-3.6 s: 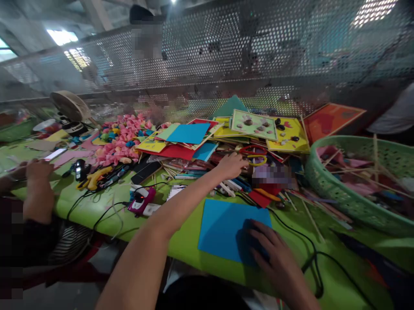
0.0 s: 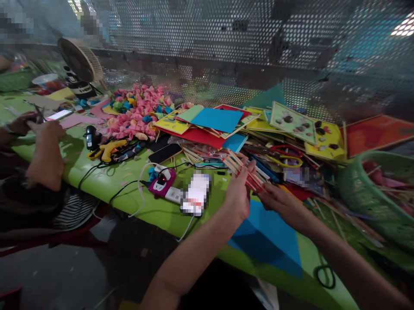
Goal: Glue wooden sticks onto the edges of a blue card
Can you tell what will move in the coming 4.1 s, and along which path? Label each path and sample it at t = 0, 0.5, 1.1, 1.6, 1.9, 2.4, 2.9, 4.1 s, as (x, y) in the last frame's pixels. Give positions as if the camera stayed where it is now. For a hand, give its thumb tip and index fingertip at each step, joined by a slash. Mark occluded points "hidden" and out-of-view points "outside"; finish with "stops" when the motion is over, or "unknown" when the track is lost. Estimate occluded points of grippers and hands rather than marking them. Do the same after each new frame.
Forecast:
bundle of wrapped wooden chopsticks: (246, 175) (257, 153) (262, 160) stops
wooden stick: hidden hidden hidden (305, 209) (303, 213) (307, 236) hidden (276, 212)
wooden stick: hidden hidden hidden (301, 211) (298, 215) (303, 237) hidden (274, 215)
red-printed clear chopstick wrapper: hidden hidden hidden (284, 210) (286, 214) (277, 238) hidden hidden
left hand: (247, 166)/(246, 160) (242, 176)/(238, 171) (255, 242)/(259, 222) (269, 213)/(264, 223) (270, 217)/(267, 227) (260, 241)/(261, 248) (156, 290)/(174, 270) (252, 265)/(255, 239)
right hand: (256, 192)/(259, 200) (269, 158)/(267, 159) (306, 191)/(300, 192) (340, 209)/(329, 201) (319, 209)/(308, 212) (333, 227)/(317, 226) unknown

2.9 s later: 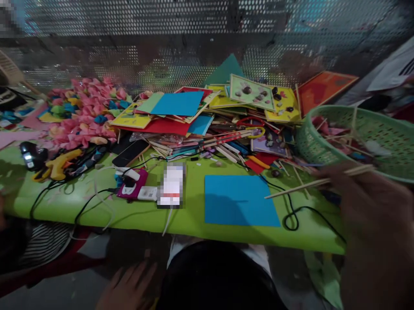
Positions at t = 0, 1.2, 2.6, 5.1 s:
blue card: (239, 200) (239, 209) (241, 210) (243, 214)
wooden stick: hidden (245, 183) (231, 182) (236, 181)
wooden stick: hidden (245, 185) (236, 185) hidden
left hand: (150, 289)/(162, 265) (231, 235)/(232, 211) (221, 208)/(218, 189) (222, 210)/(214, 187)

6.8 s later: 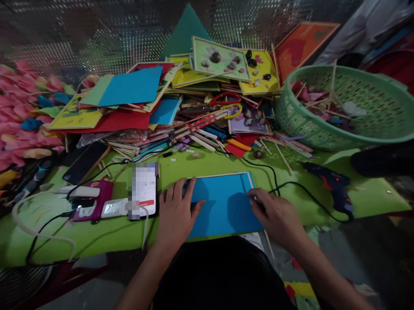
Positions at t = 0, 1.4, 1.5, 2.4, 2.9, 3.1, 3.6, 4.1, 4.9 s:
blue card: (219, 204) (217, 204) (219, 205) (219, 196) (217, 194) (216, 197) stops
wooden stick: (260, 212) (251, 213) (245, 209) (245, 209) (249, 203) stops
left hand: (200, 198)/(193, 178) (199, 200)/(194, 179) (202, 205)/(198, 183) (212, 213)/(212, 191) (214, 206)/(210, 183) (214, 202)/(208, 177) (219, 206)/(207, 176) (213, 202)/(203, 174) (210, 200)/(200, 174)
right hand: (252, 200)/(249, 197) (255, 203)/(250, 195) (258, 204)/(253, 195) (257, 200)/(251, 189) (251, 202)/(242, 189) (250, 202)/(242, 190) (253, 206)/(246, 191) (248, 207)/(241, 193) (249, 206)/(242, 192)

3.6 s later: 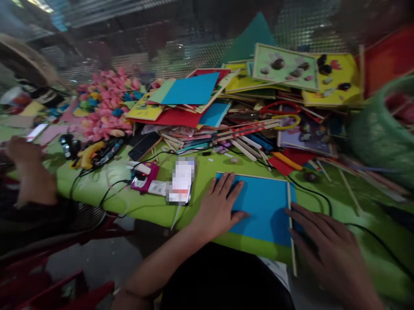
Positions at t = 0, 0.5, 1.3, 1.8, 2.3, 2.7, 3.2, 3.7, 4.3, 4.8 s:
left hand: (248, 215)/(241, 182) (243, 210)/(237, 178) (240, 207)/(234, 178) (243, 212)/(237, 181) (246, 215)/(238, 182) (245, 211)/(238, 181) stops

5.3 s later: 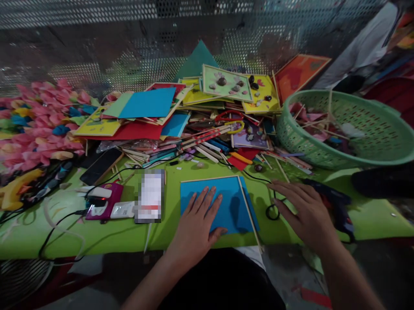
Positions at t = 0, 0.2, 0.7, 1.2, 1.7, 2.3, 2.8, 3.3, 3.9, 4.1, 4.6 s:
purple pen: (188, 156) (188, 156) (188, 156) (188, 159) (188, 164) (205, 181) (257, 190) (319, 189) (297, 201) (297, 194) (264, 177)
left hand: (224, 227)/(222, 196) (226, 233)/(226, 202) (225, 247)/(225, 213) (227, 251)/(223, 215) (184, 211)/(182, 190) (195, 190)/(200, 187) (232, 203)/(233, 192) (235, 210)/(231, 216) (244, 214)/(246, 209) (242, 208)/(247, 205) (245, 207)/(244, 202)
right hand: (274, 198)/(266, 186) (275, 187)/(267, 175) (256, 169)/(247, 159) (188, 161)/(182, 160) (174, 157)/(174, 153) (214, 195)/(200, 171) (259, 188)/(244, 188) (330, 174)/(297, 193) (306, 199)/(288, 194) (302, 193)/(286, 188) (257, 177)/(255, 176)

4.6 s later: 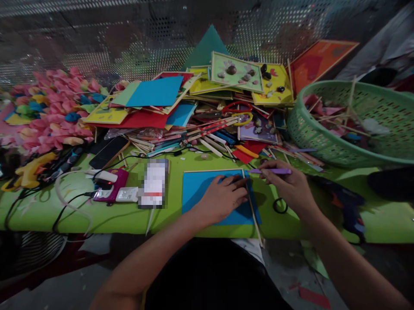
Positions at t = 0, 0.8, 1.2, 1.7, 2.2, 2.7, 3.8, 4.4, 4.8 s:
purple pen: (270, 171) (265, 170) (263, 171) (264, 174) (265, 180) (273, 194) (286, 221) (283, 225) (305, 213)
right hand: (262, 170)/(260, 169) (259, 169)/(256, 170) (258, 169)/(255, 170) (259, 172)/(258, 176) (261, 177)/(260, 181) (265, 191)/(264, 195) (277, 218)/(274, 220) (276, 222)/(274, 224) (295, 208)/(291, 206)

